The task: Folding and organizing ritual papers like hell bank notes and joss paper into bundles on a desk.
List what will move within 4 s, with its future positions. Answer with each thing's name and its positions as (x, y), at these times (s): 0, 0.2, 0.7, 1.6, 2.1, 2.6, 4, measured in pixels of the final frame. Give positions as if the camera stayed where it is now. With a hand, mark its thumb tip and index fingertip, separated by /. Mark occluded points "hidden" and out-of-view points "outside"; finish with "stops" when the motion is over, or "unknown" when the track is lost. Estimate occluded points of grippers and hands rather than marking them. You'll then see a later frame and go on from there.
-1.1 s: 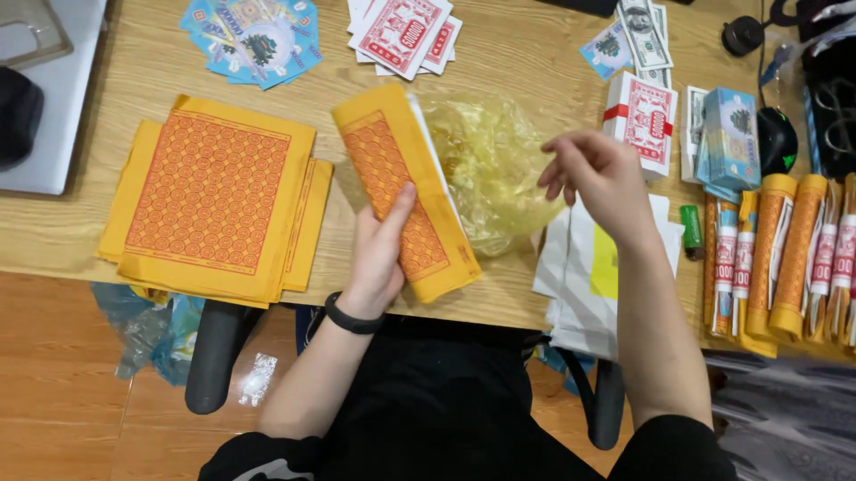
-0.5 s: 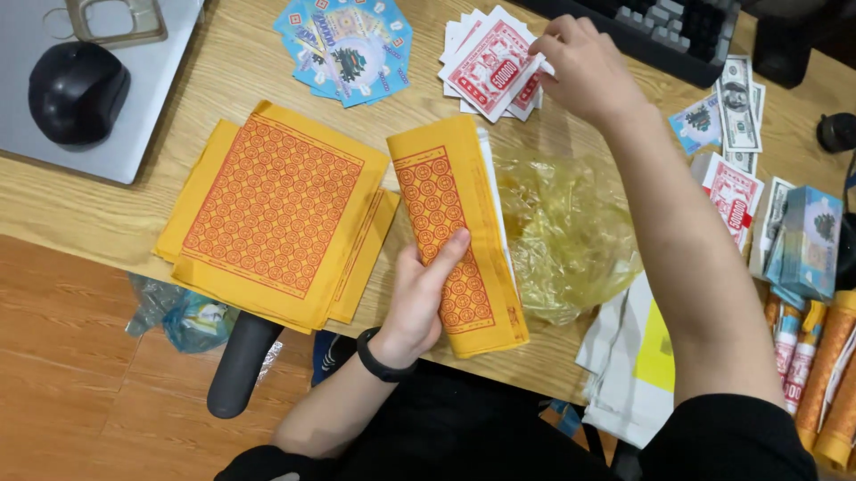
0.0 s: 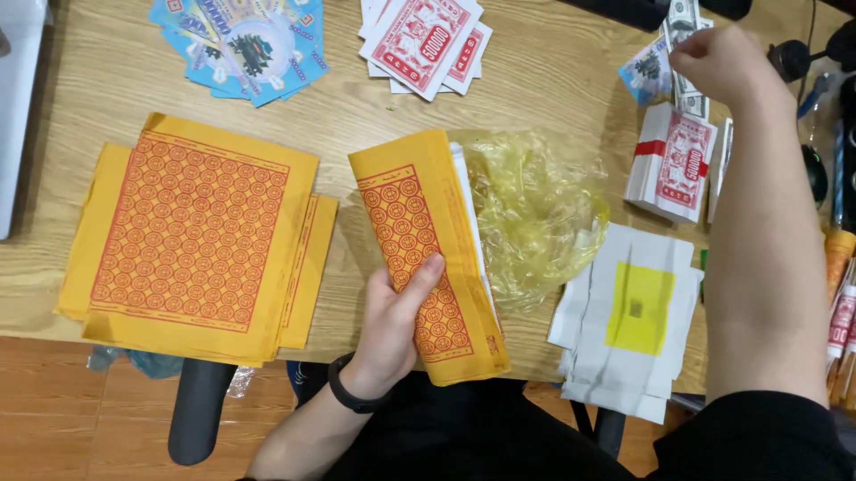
folded orange and white joss paper bundle: (431, 254) (440, 258) (448, 257) (429, 257) (449, 257) (480, 259) (461, 242)
yellow plastic bag: (528, 214) (528, 214) (528, 214) (528, 214) (536, 211) (698, 152) (648, 157)
left hand: (437, 259)/(442, 236) (453, 263)/(457, 240) (463, 264)/(458, 241) (463, 270)/(444, 244) (469, 277)/(448, 247) (496, 276)/(486, 239) (513, 270)/(511, 220)
right hand: (680, 50)/(682, 63) (674, 59)/(668, 63) (532, 80)/(522, 77) (539, 240)/(601, 159) (553, 219)/(552, 202) (731, 199)/(732, 178) (693, 203)/(691, 174)

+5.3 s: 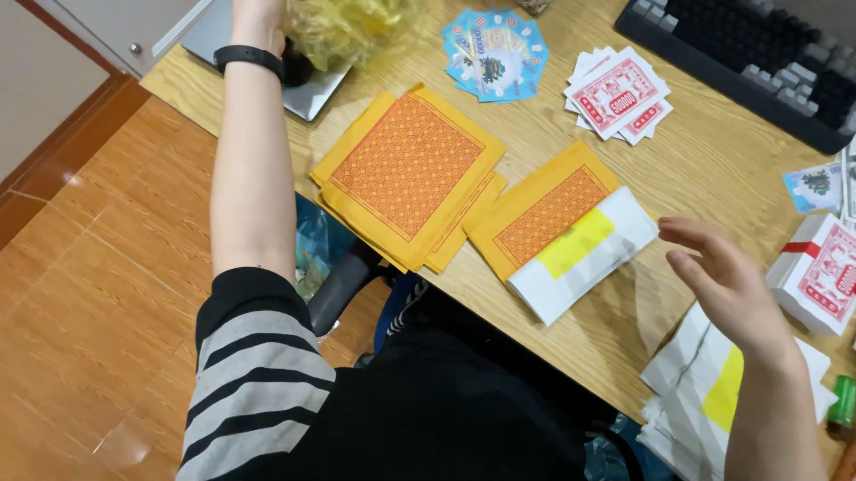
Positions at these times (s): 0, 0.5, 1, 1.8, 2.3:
folded orange and white joss paper bundle: (562, 230) (563, 226) (613, 226) (622, 226) (622, 226)
right hand: (676, 254)/(662, 229) (572, 316)/(575, 281) (781, 338)/(792, 308) outside outside

